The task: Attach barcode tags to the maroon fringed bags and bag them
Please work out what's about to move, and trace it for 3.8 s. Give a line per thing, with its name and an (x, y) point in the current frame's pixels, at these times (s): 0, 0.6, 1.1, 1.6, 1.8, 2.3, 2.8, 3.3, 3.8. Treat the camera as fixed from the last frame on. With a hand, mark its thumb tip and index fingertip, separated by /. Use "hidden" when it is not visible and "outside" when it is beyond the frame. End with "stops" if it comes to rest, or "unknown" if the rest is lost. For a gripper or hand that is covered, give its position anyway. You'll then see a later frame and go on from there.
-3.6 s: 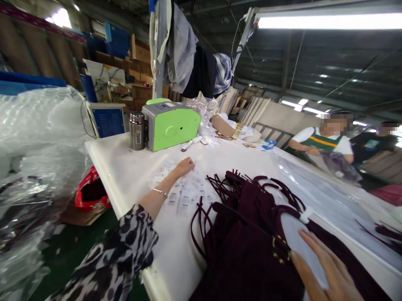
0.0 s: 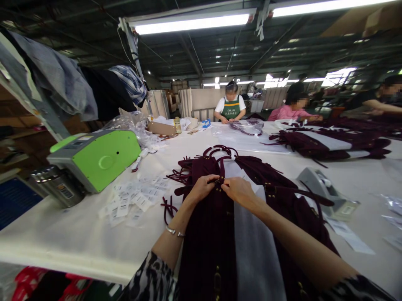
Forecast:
rectangular barcode hang tag: hidden hidden (245, 216) (237, 206) (234, 203) (232, 203) (224, 198) (219, 193) (215, 192)
left hand: (212, 183)/(221, 179) (205, 184)/(207, 186) (218, 189)/(217, 192) (217, 189)/(215, 192) (217, 190)/(216, 193) (218, 192)/(218, 195) (219, 195)/(220, 196) (217, 191)/(218, 195) (218, 195)/(218, 200)
right hand: (224, 185)/(224, 188) (229, 189)/(225, 187) (236, 203)/(230, 194) (232, 207)/(228, 198) (237, 203)/(232, 202) (236, 202)/(235, 205) (222, 193)/(224, 194) (218, 190)/(219, 193) (217, 195)/(218, 197)

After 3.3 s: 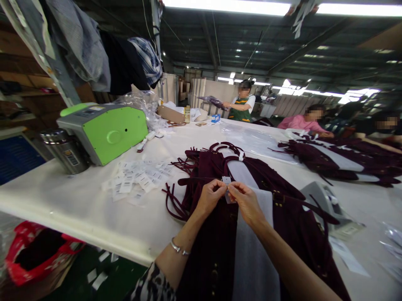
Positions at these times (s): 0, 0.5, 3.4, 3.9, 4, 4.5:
gray tape dispenser: (330, 210) (330, 210) (338, 203) (332, 211) (336, 212) (336, 214)
right hand: (229, 186)/(228, 189) (227, 190)/(227, 193) (353, 221)/(385, 222) (355, 227)/(373, 230) (358, 224)/(380, 221) unknown

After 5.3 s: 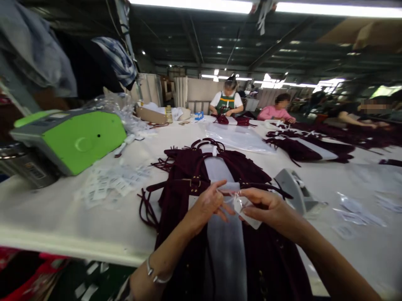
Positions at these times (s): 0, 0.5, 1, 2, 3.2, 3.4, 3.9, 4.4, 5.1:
white tag in clear plastic sleeve: (247, 210) (218, 218) (212, 214) (206, 212) (195, 230) (161, 212) (189, 232) (200, 229) (206, 213)
left hand: (225, 193)/(227, 181) (187, 186)/(188, 184) (187, 196)/(190, 193) (202, 212)/(208, 206) (179, 194)/(178, 200) (188, 199)/(188, 206) (188, 210)/(190, 214) (204, 228)/(204, 239) (185, 180)/(192, 181)
right hand: (243, 210)/(234, 196) (220, 220)/(213, 209) (212, 216)/(207, 209) (215, 209)/(207, 208) (208, 233)/(204, 213) (196, 213)/(197, 191) (193, 214)/(197, 218) (205, 216)/(212, 225) (198, 185)/(195, 191)

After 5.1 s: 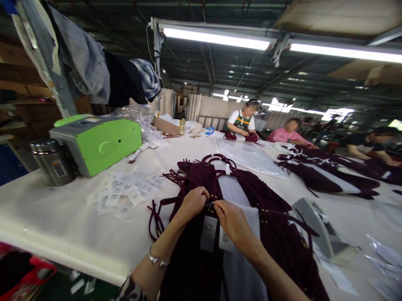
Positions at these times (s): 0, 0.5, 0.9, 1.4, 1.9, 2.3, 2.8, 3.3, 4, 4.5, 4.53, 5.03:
white tag in clear plastic sleeve: (225, 239) (212, 246) (212, 241) (209, 243) (212, 236) (204, 204) (208, 208) (210, 201) (203, 198) (189, 188) (187, 188) (191, 243)
left hand: (203, 197)/(209, 199) (207, 204)/(213, 202) (207, 200)/(209, 205) (210, 201)/(209, 206) (207, 202)/(204, 205) (198, 198)/(196, 200) (203, 192)/(199, 195) (208, 202)/(207, 204) (196, 195)/(198, 199) (184, 185)/(182, 190) (182, 186)/(180, 190) (191, 251)/(181, 230)
right hand: (217, 205)/(213, 211) (214, 216)/(209, 213) (210, 215)/(207, 215) (212, 215)/(211, 208) (215, 225)/(214, 213) (210, 211)/(208, 203) (205, 203)/(209, 207) (207, 195)/(210, 199) (218, 205)/(219, 198) (214, 196)/(213, 195) (214, 196)/(213, 195) (200, 224)/(200, 219)

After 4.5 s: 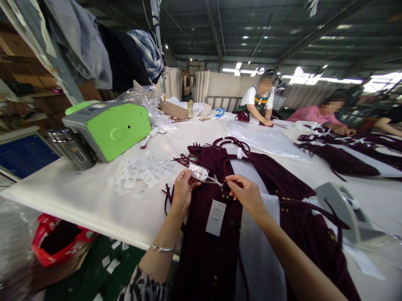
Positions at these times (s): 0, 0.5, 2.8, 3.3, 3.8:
white tag in clear plastic sleeve: (199, 172) (205, 224) (333, 129) hidden hidden
maroon fringed bag with white wrap: (258, 245) (258, 245) (266, 178) (351, 147) (351, 147)
stack of maroon fringed bags: hidden hidden hidden (252, 160) (245, 185)
left hand: (193, 170)/(191, 174) (205, 231)/(194, 211) unknown
right hand: (228, 181)/(226, 179) (214, 207)/(213, 202) outside outside outside

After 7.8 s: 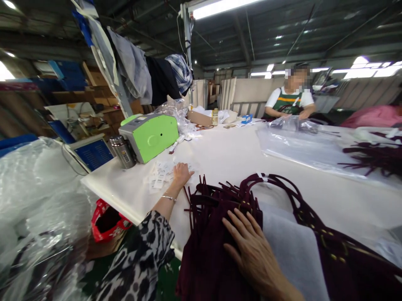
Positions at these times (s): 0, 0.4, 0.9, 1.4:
bunch of white barcode tags: (163, 174) (167, 175) (175, 174) (168, 180)
left hand: (192, 171)/(188, 167) (188, 163)/(184, 161) (173, 143)/(175, 146) (177, 154)/(176, 161)
right hand: (229, 241)/(222, 220) (229, 242)/(222, 220) (228, 242)/(222, 221) (183, 167)/(187, 159)

